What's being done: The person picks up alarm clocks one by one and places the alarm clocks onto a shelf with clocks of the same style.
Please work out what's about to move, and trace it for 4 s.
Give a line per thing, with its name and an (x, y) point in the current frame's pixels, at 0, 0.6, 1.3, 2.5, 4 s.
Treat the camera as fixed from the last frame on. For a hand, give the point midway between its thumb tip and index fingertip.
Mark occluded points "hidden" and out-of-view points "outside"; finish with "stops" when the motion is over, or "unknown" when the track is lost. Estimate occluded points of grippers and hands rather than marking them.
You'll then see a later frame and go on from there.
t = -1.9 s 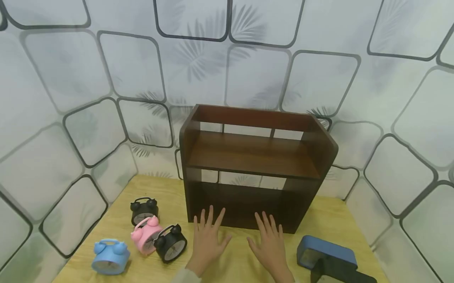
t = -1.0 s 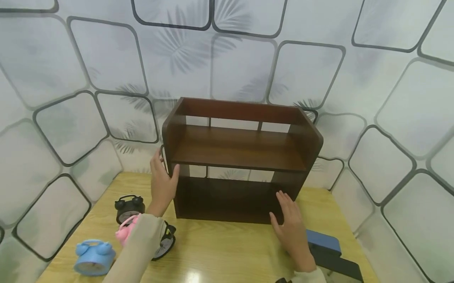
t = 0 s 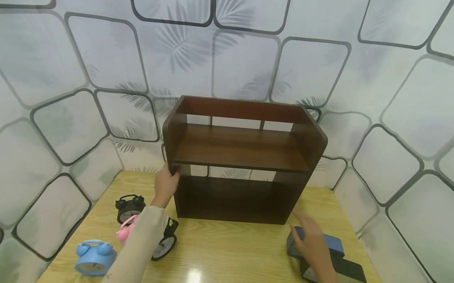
blue rectangular alarm clock: (315, 245) (315, 245) (315, 245) (302, 243) (269, 240)
right hand: (290, 217) (301, 230) (300, 234) (287, 231) (254, 231)

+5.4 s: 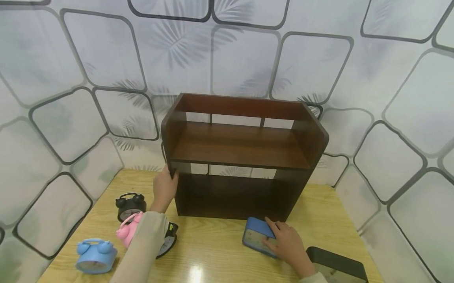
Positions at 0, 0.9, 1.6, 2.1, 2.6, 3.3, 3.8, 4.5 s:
blue rectangular alarm clock: (266, 238) (266, 238) (268, 237) (269, 237) (270, 238) (270, 238) (270, 236) (265, 222)
right hand: (263, 230) (271, 233) (274, 236) (276, 238) (276, 241) (276, 247) (274, 245) (270, 229)

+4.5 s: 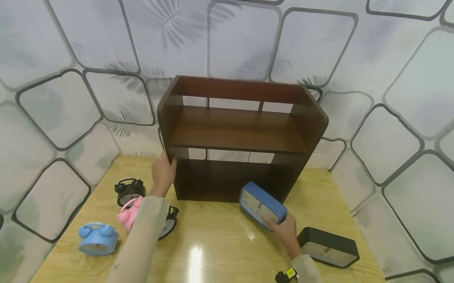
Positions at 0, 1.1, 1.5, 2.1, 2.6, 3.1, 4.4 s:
blue rectangular alarm clock: (262, 207) (264, 187) (269, 180) (275, 164) (278, 149) (267, 131) (223, 113)
right hand: (268, 213) (274, 191) (279, 183) (285, 166) (288, 150) (277, 130) (233, 110)

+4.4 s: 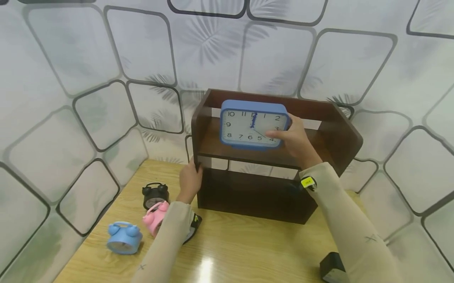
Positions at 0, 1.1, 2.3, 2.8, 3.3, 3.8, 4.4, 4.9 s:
blue rectangular alarm clock: (254, 125) (234, 130) stops
right hand: (264, 123) (244, 128) (242, 129) (243, 126) (242, 127) (242, 127) (250, 125) (262, 123)

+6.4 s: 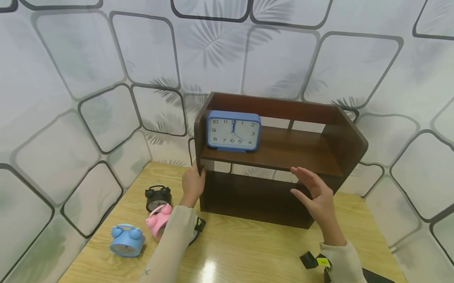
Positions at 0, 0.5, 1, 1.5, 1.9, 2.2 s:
right hand: (294, 180) (314, 200) (336, 216) (344, 232) (347, 248) (346, 262)

